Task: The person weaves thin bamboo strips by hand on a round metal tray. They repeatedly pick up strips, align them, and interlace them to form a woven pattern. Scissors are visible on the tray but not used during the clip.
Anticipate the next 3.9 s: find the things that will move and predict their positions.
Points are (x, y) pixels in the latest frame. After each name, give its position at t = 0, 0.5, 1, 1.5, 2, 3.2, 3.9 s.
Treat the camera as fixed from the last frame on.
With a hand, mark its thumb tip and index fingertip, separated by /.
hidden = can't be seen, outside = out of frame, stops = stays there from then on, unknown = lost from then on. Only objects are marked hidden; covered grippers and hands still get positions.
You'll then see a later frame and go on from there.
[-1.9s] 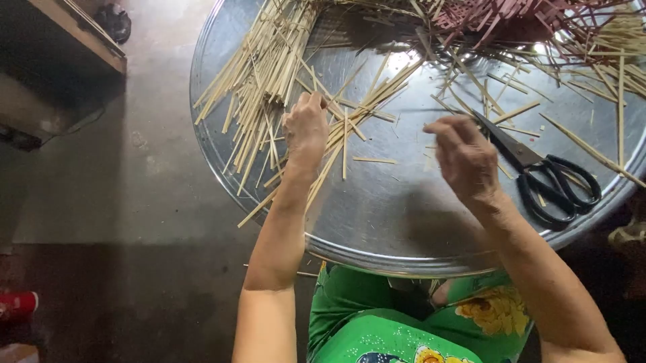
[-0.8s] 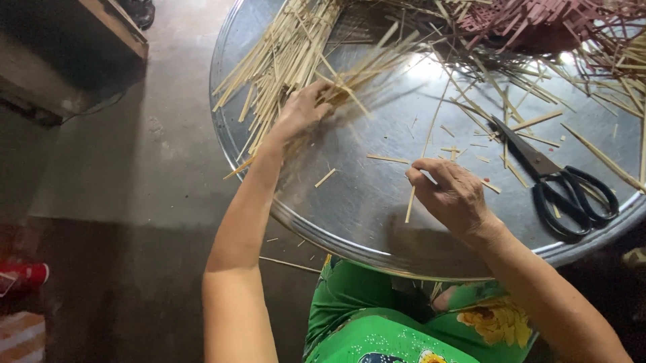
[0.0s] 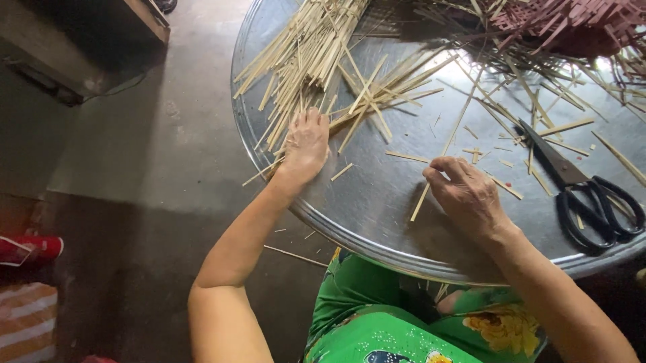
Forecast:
long thin bamboo strip: (450, 139) (451, 140) (454, 140) (448, 142) (431, 166) (440, 105) (436, 117)
bunch of bamboo strips: (353, 113) (338, 89) (330, 69) (318, 50) (348, 67) stops
left hand: (319, 140)/(321, 128) (315, 112)/(314, 106) (281, 94)/(297, 88) (316, 58)/(316, 56) (397, 112)/(385, 114) (433, 161)/(441, 156) (433, 172)/(434, 171)
right hand: (433, 173)/(431, 175) (434, 178)/(432, 180) (442, 173)/(434, 181) (438, 168)/(431, 174) (410, 213)/(408, 214) (427, 207)/(428, 202) (425, 209)/(424, 201)

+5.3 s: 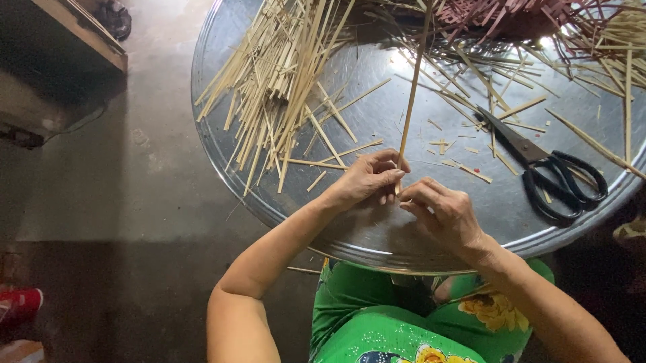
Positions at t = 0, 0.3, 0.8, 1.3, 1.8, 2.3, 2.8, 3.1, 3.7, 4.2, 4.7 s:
long thin bamboo strip: (411, 101) (417, 99) (428, 95) (444, 96) (453, 92) (439, 83) (436, 80) (433, 84) (409, 101) (423, 106) (443, 134)
black-handled scissors: (540, 163) (540, 163) (540, 163) (540, 163) (540, 163) (540, 163) (540, 163) (540, 163) (540, 161) (563, 126) (563, 126)
left hand: (405, 172)/(407, 169) (408, 175)/(410, 172) (414, 186)/(427, 168) (419, 191)/(428, 151) (420, 184)/(428, 156) (417, 176)/(412, 186) (416, 176)/(410, 183) (422, 181)/(412, 188) (416, 177)/(417, 186) (423, 186)/(421, 195) (300, 120)/(291, 111)
right hand: (404, 203)/(401, 200) (408, 193)/(404, 193) (415, 182)/(413, 188) (423, 175)/(426, 164) (417, 171)/(418, 167) (412, 162)/(417, 159) (412, 162)/(417, 157) (414, 171)/(419, 163) (504, 174)/(500, 144) (483, 135)/(468, 128) (438, 166)/(439, 170)

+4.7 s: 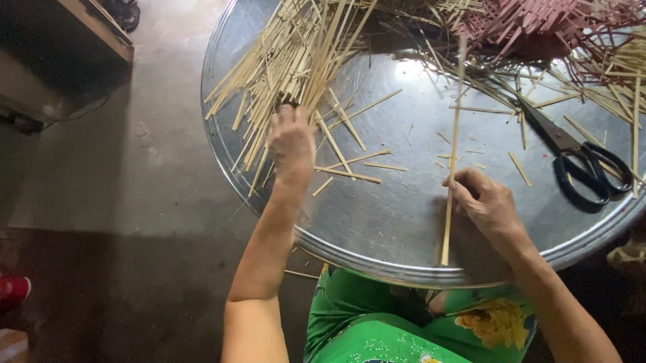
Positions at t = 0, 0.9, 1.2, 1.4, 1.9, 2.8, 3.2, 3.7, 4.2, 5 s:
long thin bamboo strip: (454, 149) (438, 166) (437, 164) (437, 164) (439, 160) (449, 155) (448, 157) (447, 158) (446, 159) (441, 150)
long thin bamboo strip: hidden (391, 125) (400, 175) (392, 156) (395, 139) (399, 140) (353, 119) (348, 113) stops
left hand: (311, 126)/(303, 116) (374, 209)/(368, 203) (401, 230)/(392, 224) (399, 224)/(394, 219) (396, 222)/(400, 218) (393, 222)/(399, 217) (350, 185)/(357, 179) (330, 174)/(337, 170) (327, 176)/(334, 172) (401, 126)/(392, 119)
right hand: (448, 181)/(448, 184) (450, 190)/(460, 170) (441, 190)/(442, 188) (442, 195)/(448, 187) (451, 190)/(454, 182) (457, 188)/(462, 180) (453, 190)/(460, 185) (457, 192)/(461, 184) (458, 190)/(464, 183) (472, 183)/(474, 184)

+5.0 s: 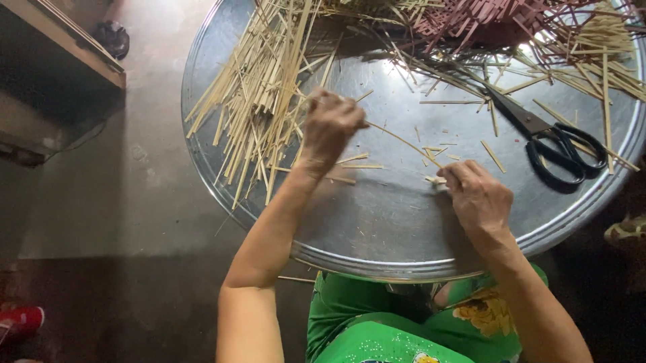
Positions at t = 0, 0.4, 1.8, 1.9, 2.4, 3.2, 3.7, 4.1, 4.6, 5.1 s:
long thin bamboo strip: (409, 144) (415, 131) (404, 100) (415, 96) (433, 90) (424, 90) (407, 89) (422, 87) (412, 85) (395, 88)
left hand: (368, 125)/(358, 119) (320, 94)/(312, 80) (413, 167)/(412, 162) (418, 187)/(420, 161) (421, 191)/(425, 160) (411, 159)/(424, 151) (416, 175)/(419, 171) (419, 173)/(421, 173) (418, 168)/(420, 166) (419, 167)/(409, 172)
right hand: (443, 174)/(445, 175) (463, 162)/(447, 162) (412, 194)/(409, 189) (413, 194)/(414, 189) (415, 191)/(419, 191) (417, 183)/(418, 178) (415, 182)/(416, 182) (416, 183)/(420, 185) (413, 183)/(419, 175) (415, 185)/(418, 179)

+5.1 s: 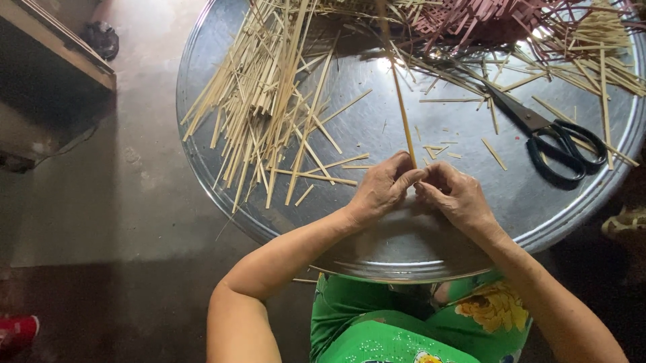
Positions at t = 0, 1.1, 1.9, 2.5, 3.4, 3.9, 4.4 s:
long thin bamboo strip: (398, 89) (408, 86) (413, 86) (418, 84) (398, 80) (392, 87) (407, 127)
left hand: (424, 168)/(413, 173) (421, 168)/(413, 179) (420, 169)/(411, 181) (422, 169)/(413, 178) (417, 166)/(411, 183) (417, 170)/(406, 185) (410, 227)/(398, 218)
right hand: (418, 186)/(422, 180) (417, 184)/(417, 186) (414, 189)/(415, 190) (415, 185)/(411, 188) (415, 188)/(415, 195) (431, 173)/(422, 171) (408, 194)/(410, 195)

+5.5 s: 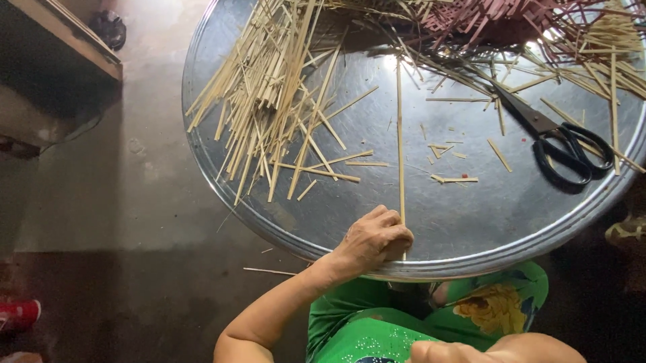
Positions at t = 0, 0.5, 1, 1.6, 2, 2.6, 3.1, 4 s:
long thin bamboo strip: (401, 156) (410, 158) (408, 160) (408, 156) (407, 150) (405, 142) (404, 140) (413, 134)
left hand: (411, 244)/(407, 241) (407, 238)/(417, 234) (403, 236)/(401, 233) (395, 226)/(397, 218) (390, 213)/(390, 208) (395, 218)/(398, 211) (393, 214)/(393, 216) (406, 207)/(408, 225)

